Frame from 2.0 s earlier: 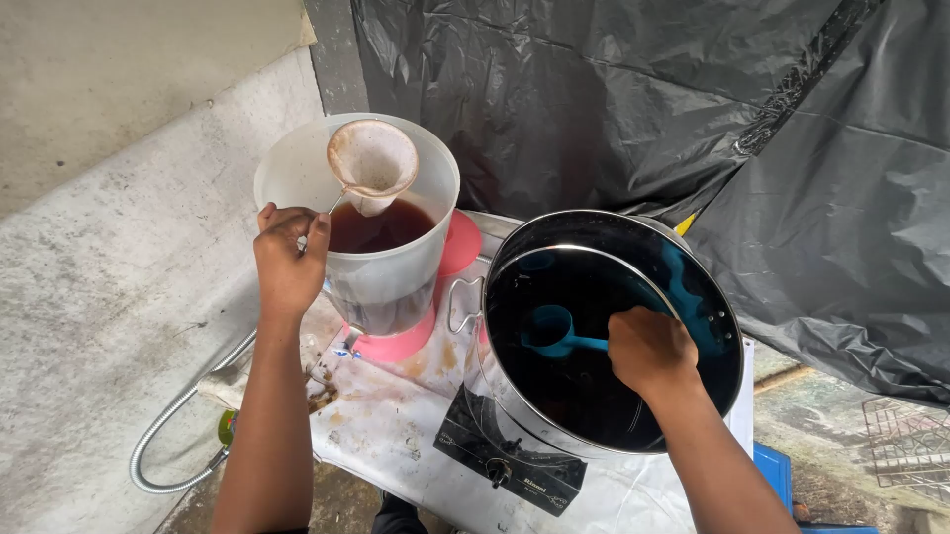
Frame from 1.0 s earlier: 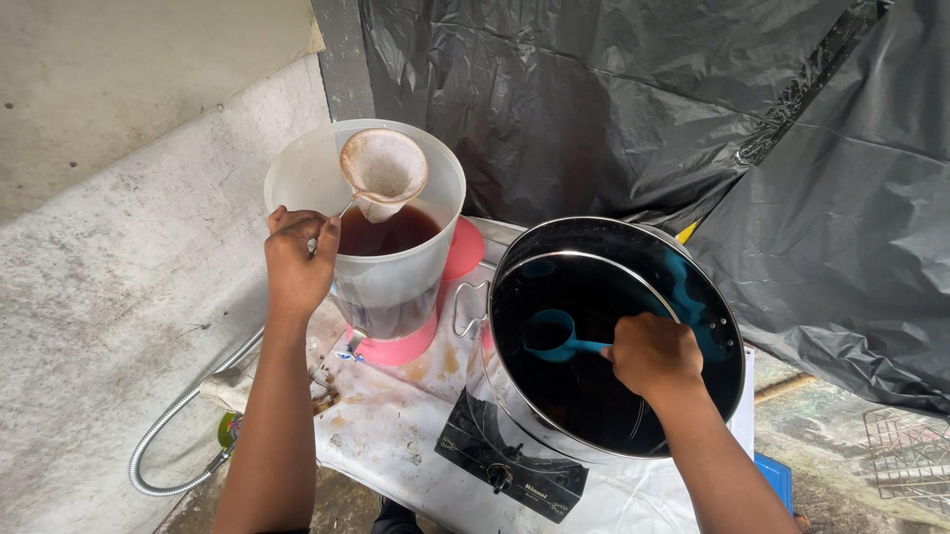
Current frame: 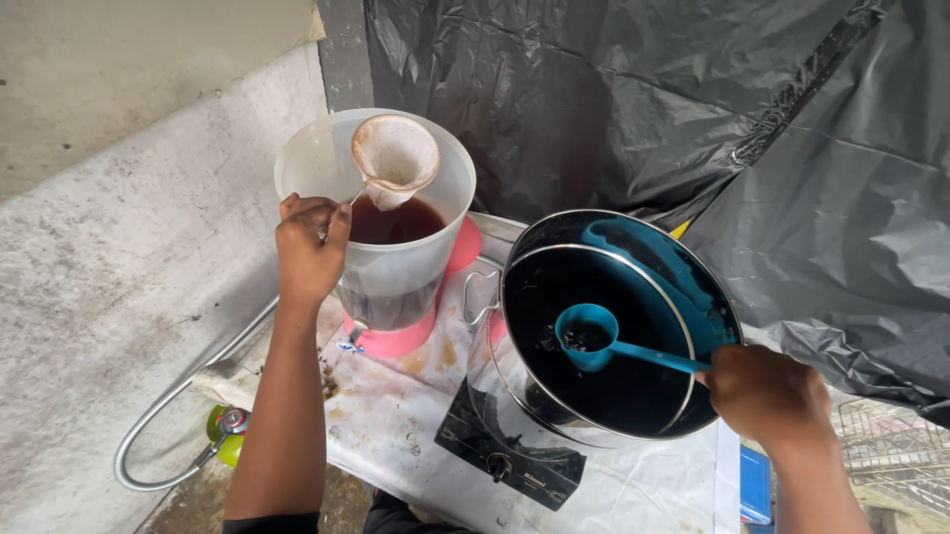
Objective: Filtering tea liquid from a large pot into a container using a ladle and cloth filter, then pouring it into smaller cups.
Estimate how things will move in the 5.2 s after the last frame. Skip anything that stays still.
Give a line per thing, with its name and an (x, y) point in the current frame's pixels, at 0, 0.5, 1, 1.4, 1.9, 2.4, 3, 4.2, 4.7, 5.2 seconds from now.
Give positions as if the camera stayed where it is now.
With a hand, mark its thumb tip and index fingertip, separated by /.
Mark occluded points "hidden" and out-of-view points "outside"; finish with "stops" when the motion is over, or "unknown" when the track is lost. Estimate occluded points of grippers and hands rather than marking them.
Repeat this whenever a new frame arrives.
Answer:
blue plastic ladle: (615, 347) (624, 319) (619, 318) (631, 285) (612, 214) (465, 139) (437, 125) (433, 141) stops
cloth filter with wire handle: (393, 160) (394, 163) (393, 166) (397, 165) (387, 168) (389, 170) (383, 169) (386, 182) (390, 182) (393, 186)
left hand: (345, 207)/(333, 245) (342, 205)/(328, 244) (344, 205)/(330, 243) (347, 202)/(325, 241) (335, 199)/(325, 238) (336, 197)/(343, 228) stops
right hand: (703, 377)/(725, 400) (733, 376)/(739, 397) (734, 382)/(732, 395) (756, 364)/(760, 374) (755, 300)/(770, 297) (571, 199)/(629, 152) (521, 190)/(562, 129) (513, 217)/(544, 156) (515, 217)/(538, 159) (517, 221)/(536, 167)

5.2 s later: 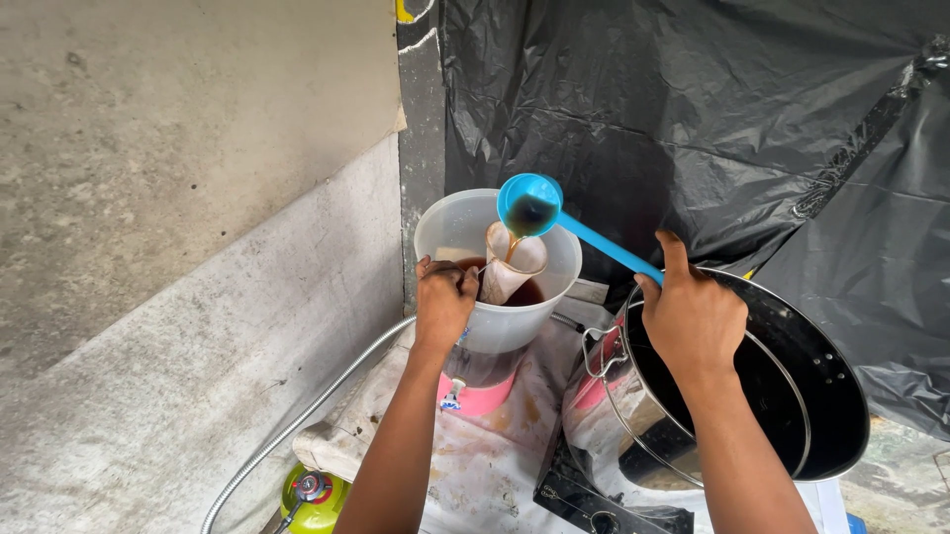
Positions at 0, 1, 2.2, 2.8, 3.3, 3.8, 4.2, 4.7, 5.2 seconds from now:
blue plastic ladle: (564, 220) (564, 223) (559, 219) (588, 197) (644, 212) (760, 286) (769, 359) (755, 389) (711, 397)
cloth filter with wire handle: (514, 257) (515, 260) (518, 257) (516, 243) (512, 227) (512, 218) (511, 212) (514, 234) (509, 234)
left hand: (477, 271)/(468, 291) (476, 271)/(468, 291) (476, 266)/(466, 293) (468, 261)/(462, 287) (464, 260)/(458, 289) (462, 251)/(449, 283) (468, 245)/(468, 280) (471, 263)/(458, 292) (470, 264)/(463, 286)
right hand: (643, 283)/(663, 237) (650, 291)/(671, 250) (655, 299)/(664, 284) (669, 295)/(686, 289) (720, 321)/(726, 307) (858, 410)/(860, 403) (898, 471)/(890, 465) (879, 469)/(864, 427) (777, 405)/(764, 408)

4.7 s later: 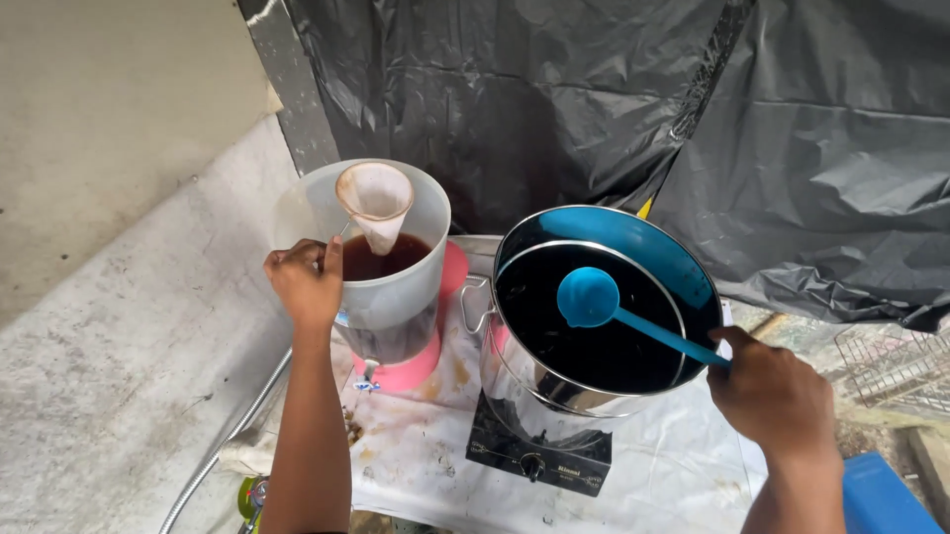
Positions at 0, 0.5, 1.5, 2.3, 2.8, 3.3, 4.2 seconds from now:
blue plastic ladle: (619, 314) (597, 328) (590, 324) stops
right hand: (720, 367)/(714, 331) (652, 324)/(645, 330) (642, 329)/(640, 341) (638, 330)/(634, 343) stops

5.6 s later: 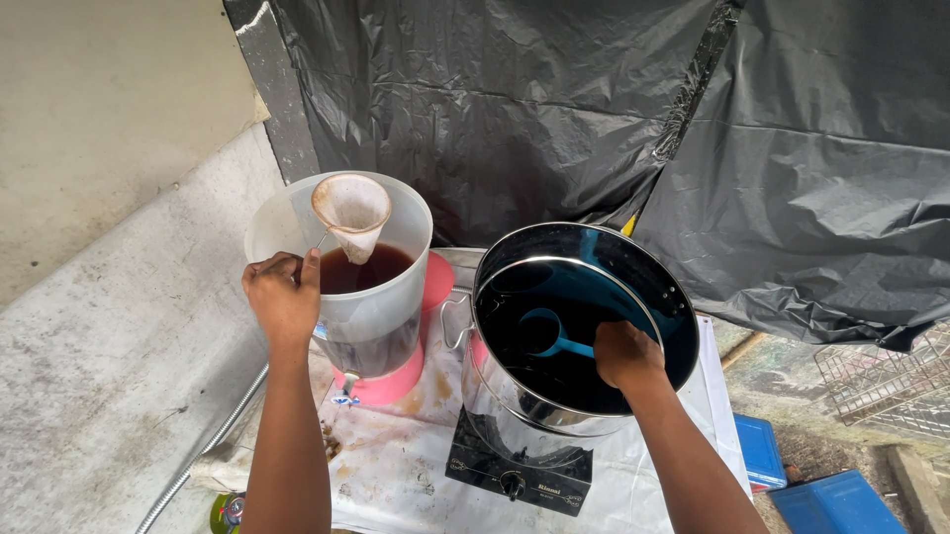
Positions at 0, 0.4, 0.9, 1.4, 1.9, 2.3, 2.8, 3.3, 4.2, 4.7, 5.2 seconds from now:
blue plastic ladle: (564, 343) (565, 342) (575, 337) (578, 321) (584, 325) (578, 320) (570, 299) (568, 246) (389, 181) (378, 188) (368, 206)
cloth filter with wire handle: (352, 212) (352, 214) (354, 214) (353, 214) (353, 213) (354, 214) (354, 212) (352, 215) (330, 208) (332, 224) (321, 227)
left hand: (313, 251)/(312, 282) (313, 251)/(311, 282) (316, 251)/(311, 280) (316, 252)/(310, 278) (316, 250)/(309, 283) (317, 250)/(308, 285) (318, 249)/(311, 281) (322, 254)/(322, 269) stops
right hand: (615, 352)/(606, 361) (602, 358)/(604, 355) (644, 355)/(646, 358) (659, 360)/(658, 358) (676, 360)/(683, 386) (686, 362)/(682, 362) (679, 343)/(673, 329) (706, 283)/(708, 268) (473, 201)/(475, 193) (443, 219)/(450, 210) (436, 236)/(441, 246)

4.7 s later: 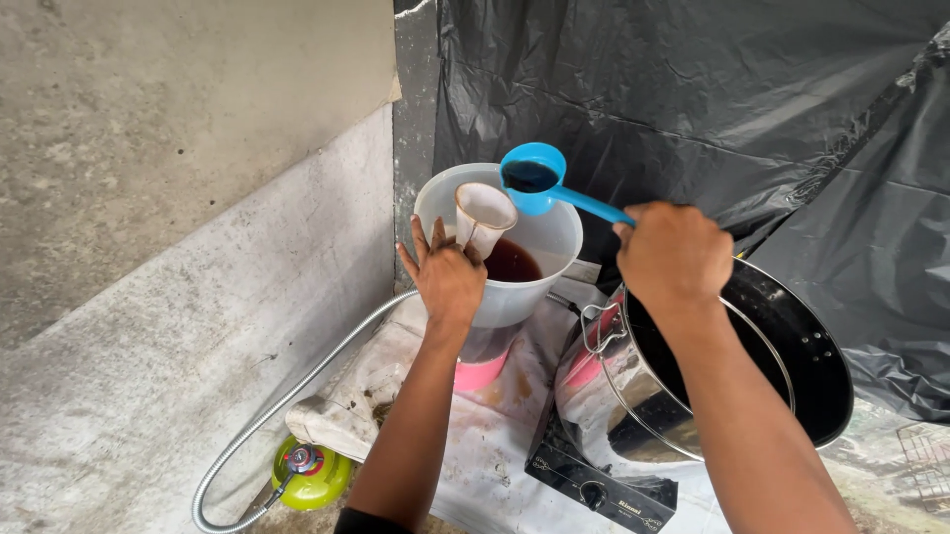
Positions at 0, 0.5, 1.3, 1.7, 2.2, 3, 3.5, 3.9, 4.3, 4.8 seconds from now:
blue plastic ladle: (560, 193) (542, 207) (560, 199) (563, 197) (556, 192) (563, 193) (561, 189) (557, 187) (551, 187) (548, 189)
right hand: (623, 234)/(625, 225) (605, 247)/(607, 258) (632, 250)/(624, 234) (634, 246)/(626, 228) (629, 246)/(620, 225) (636, 252)/(622, 226) (637, 248)/(621, 222) (636, 246)/(621, 223) (638, 246)/(619, 227) (640, 252)/(618, 235)

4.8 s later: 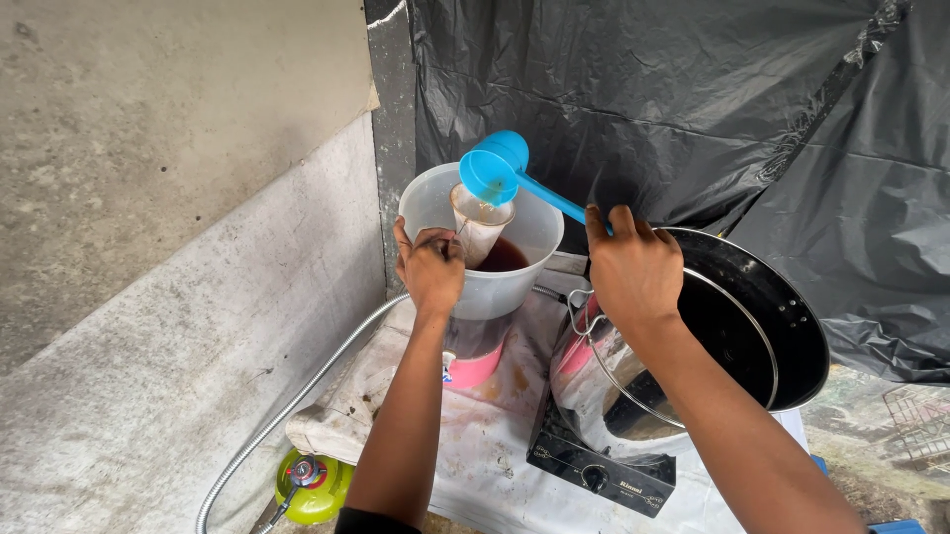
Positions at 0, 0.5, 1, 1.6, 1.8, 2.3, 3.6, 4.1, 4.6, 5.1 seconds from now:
blue plastic ladle: (522, 178) (541, 169) (555, 164) (578, 150) (577, 167) (581, 164) (557, 190) (557, 166) (545, 191) (546, 190)
cloth filter with wire handle: (481, 218) (479, 212) (467, 199) (465, 165) (485, 184) (489, 174) (480, 188) (477, 157) (475, 169) (473, 149)
left hand: (458, 242)/(456, 251) (458, 240)/(459, 248) (443, 229)/(446, 241) (427, 210)/(433, 248) (441, 220)/(440, 257) (442, 211)/(435, 252) (432, 226)/(426, 262) (427, 199)/(420, 243) (426, 205)/(418, 246) (423, 187)/(414, 233)
right hand: (615, 232)/(593, 218) (614, 236)/(614, 214) (635, 246)/(638, 222) (656, 248)/(663, 225) (653, 264)/(658, 243) (655, 268)/(661, 248) (616, 284)/(619, 267) (621, 269)/(620, 249) (612, 278)/(612, 263) (617, 273)/(616, 258)

